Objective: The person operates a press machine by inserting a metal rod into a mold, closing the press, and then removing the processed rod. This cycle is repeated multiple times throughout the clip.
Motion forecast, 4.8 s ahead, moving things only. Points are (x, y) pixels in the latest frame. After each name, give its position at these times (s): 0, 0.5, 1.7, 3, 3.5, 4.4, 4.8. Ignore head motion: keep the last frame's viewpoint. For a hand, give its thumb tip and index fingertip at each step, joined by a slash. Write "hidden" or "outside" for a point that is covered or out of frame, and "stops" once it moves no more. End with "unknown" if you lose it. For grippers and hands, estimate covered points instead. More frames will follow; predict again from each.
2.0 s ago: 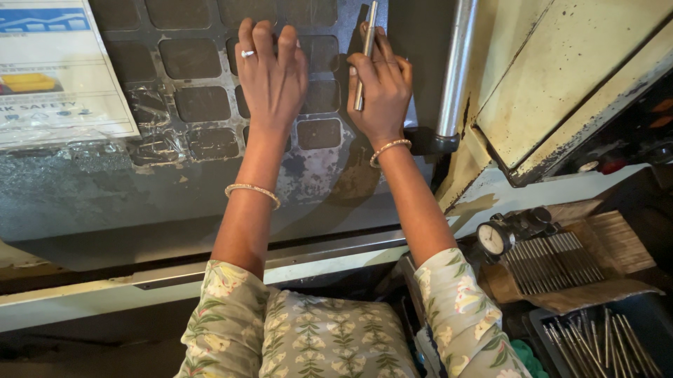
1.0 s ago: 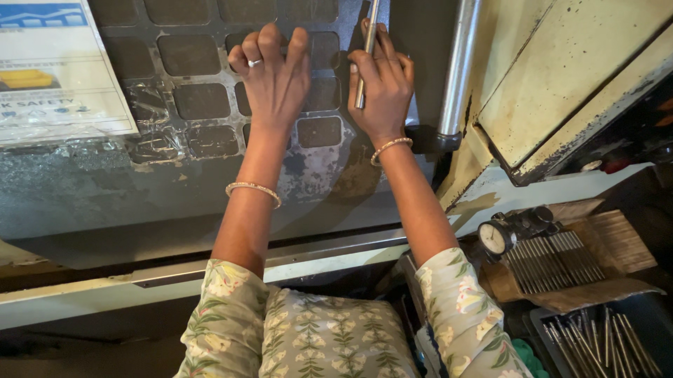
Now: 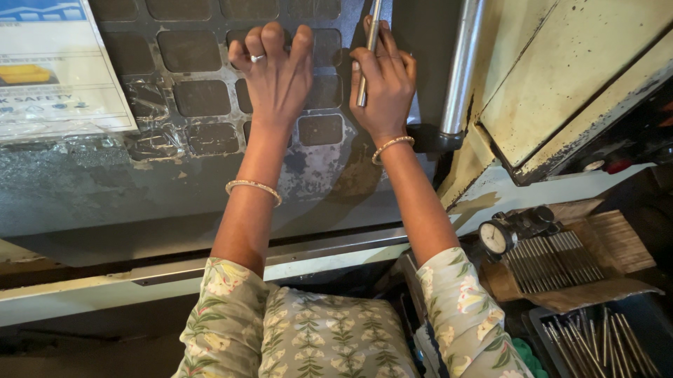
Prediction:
steel rod: (369, 51) (369, 51) (302, 96) (295, 110) (297, 107) (347, 63) (368, 49)
left hand: (301, 43)/(303, 34) (299, 46)/(306, 31) (304, 48)/(308, 22) (303, 52)/(310, 31) (309, 49)/(313, 35) (310, 40)/outside (316, 38)/outside
right hand: (361, 61)/(355, 58) (360, 60)/(355, 56) (313, 115)/(303, 114) (306, 127)/(304, 126) (307, 120)/(307, 126) (329, 82)/(331, 72) (352, 59)/(352, 40)

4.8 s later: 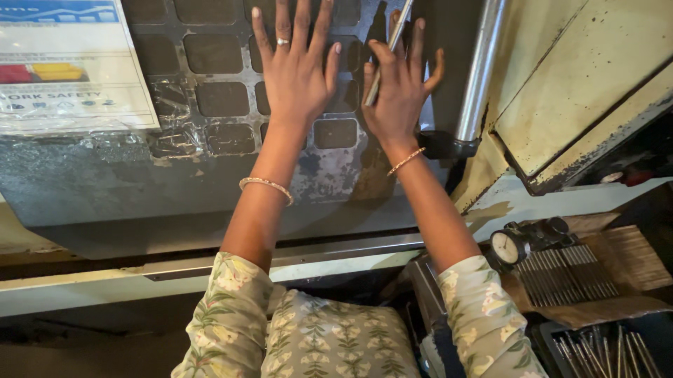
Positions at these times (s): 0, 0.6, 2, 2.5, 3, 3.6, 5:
steel rod: (388, 53) (384, 56) (386, 60) (382, 66) (384, 68) (385, 102) (300, 214)
gray sliding machine door with handle: (239, 121) (239, 121) (239, 121) (239, 121) (239, 121) (241, 117) outside
left hand: (337, 42)/outside (336, 42)/outside (324, 57)/(315, 44) (321, 65)/(312, 47) (322, 30)/(309, 22) (528, 22)/(507, 36) (149, 43)/(145, 62)
right hand: (371, 62)/(373, 43) (371, 67)/(368, 52) (378, 71)/(372, 60) (376, 72)/(371, 62) (376, 82)/(371, 71) (372, 116)/(374, 103) (299, 224)/(287, 211)

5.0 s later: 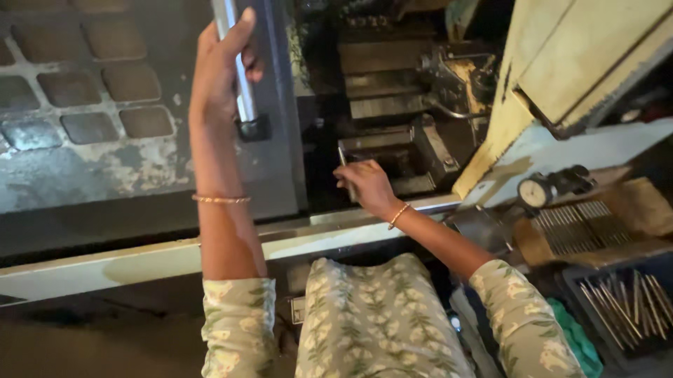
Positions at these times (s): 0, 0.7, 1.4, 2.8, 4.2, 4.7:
steel rod: (347, 174) (274, 137) (265, 88) (256, 83) (266, 82) (270, 84)
steel rod: hidden (257, 83) (289, 80) (277, 87) (269, 106) hidden
gray sliding machine door with handle: (105, 121) (33, 67) (60, 74) (56, 88) stops
left hand: (249, 17)/(241, 34) (174, 55)/(186, 41) (161, 66)/(181, 54) (211, 107)/(198, 103) (225, 112)/(209, 104) (228, 114)/(212, 103)
right hand: (347, 184)/(336, 172) (275, 113)/(279, 95) (291, 74)/(283, 77) (262, 91)/(270, 83) (265, 118)/(276, 80) (266, 115)/(278, 83)

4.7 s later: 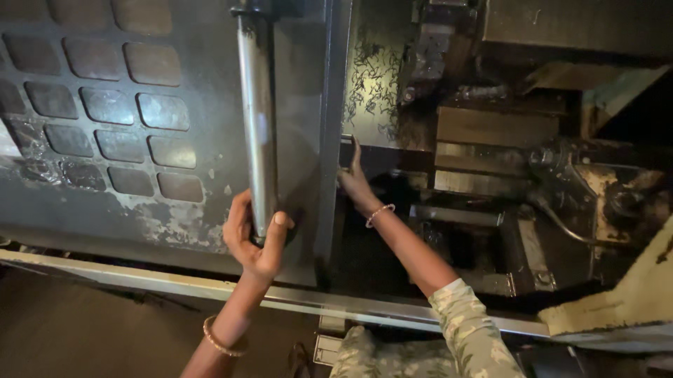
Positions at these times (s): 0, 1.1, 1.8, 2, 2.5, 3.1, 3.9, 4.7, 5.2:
steel rod: hidden (357, 136) (427, 304) outside outside outside outside outside outside
gray sliding machine door with handle: (142, 140) (142, 140) (159, 150) (216, 157) (340, 204) (407, 222) (357, 191) stops
left hand: (279, 211)/(265, 191) (265, 208)/(255, 187) (231, 200)/(218, 187) (272, 205)/(268, 202) (539, 245)/(517, 230) outside outside outside outside
right hand: (334, 172)/(356, 136) (345, 132)/(348, 130) (435, 315)/(433, 301) outside outside outside outside outside outside

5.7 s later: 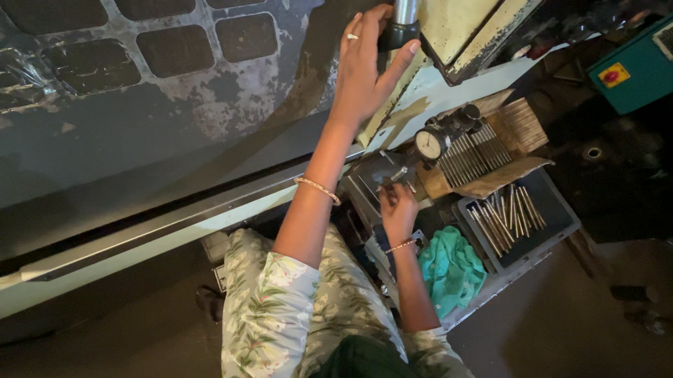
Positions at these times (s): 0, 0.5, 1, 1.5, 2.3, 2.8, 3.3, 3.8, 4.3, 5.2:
steel rod: (395, 176) (399, 172) (402, 168) (403, 169) (434, 224) (446, 225) (426, 229) (386, 236) (381, 239) (376, 242)
left hand: (415, 46)/(389, 11) (414, 48)/(387, 14) (415, 48)/(389, 12) (418, 49)/(393, 13) (420, 221)/(416, 212) (395, 243)/(400, 229) (381, 219)/(385, 215) (368, 219)/(376, 222) (373, 220)/(379, 225) (374, 222)/(380, 229)
right hand: (380, 190)/(387, 187) (385, 185)/(392, 183) (387, 183)/(394, 176) (385, 180)/(393, 178) (434, 228)/(428, 227) (443, 236)/(441, 226) (427, 237)/(428, 228) (391, 241)/(398, 233) (389, 245)/(396, 238) (387, 249)/(391, 244)

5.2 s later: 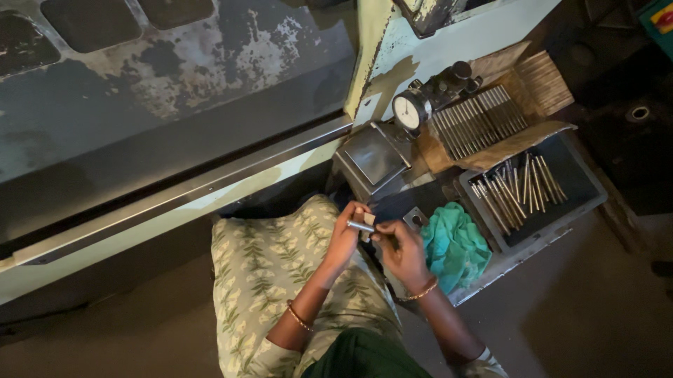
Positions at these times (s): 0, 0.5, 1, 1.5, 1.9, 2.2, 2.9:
steel rod: (365, 228) (370, 231) (373, 231) (385, 234) (392, 239) stops
flat metal snap gauge: (367, 224) (372, 229) (377, 231) (384, 233) (388, 237) (390, 234) (398, 233)
left hand: (361, 207)/(369, 214) (368, 210)/(374, 219) (375, 211)/(377, 220) (386, 217)/(389, 225) (397, 223)/(399, 232) (393, 217)/(396, 228) (406, 215)/(405, 232)
right hand: (377, 236)/(381, 230) (377, 240)/(386, 234) (381, 236)/(387, 234) (380, 244)/(380, 243) (387, 250)/(389, 257) (392, 247)/(394, 241) (385, 251)/(387, 255)

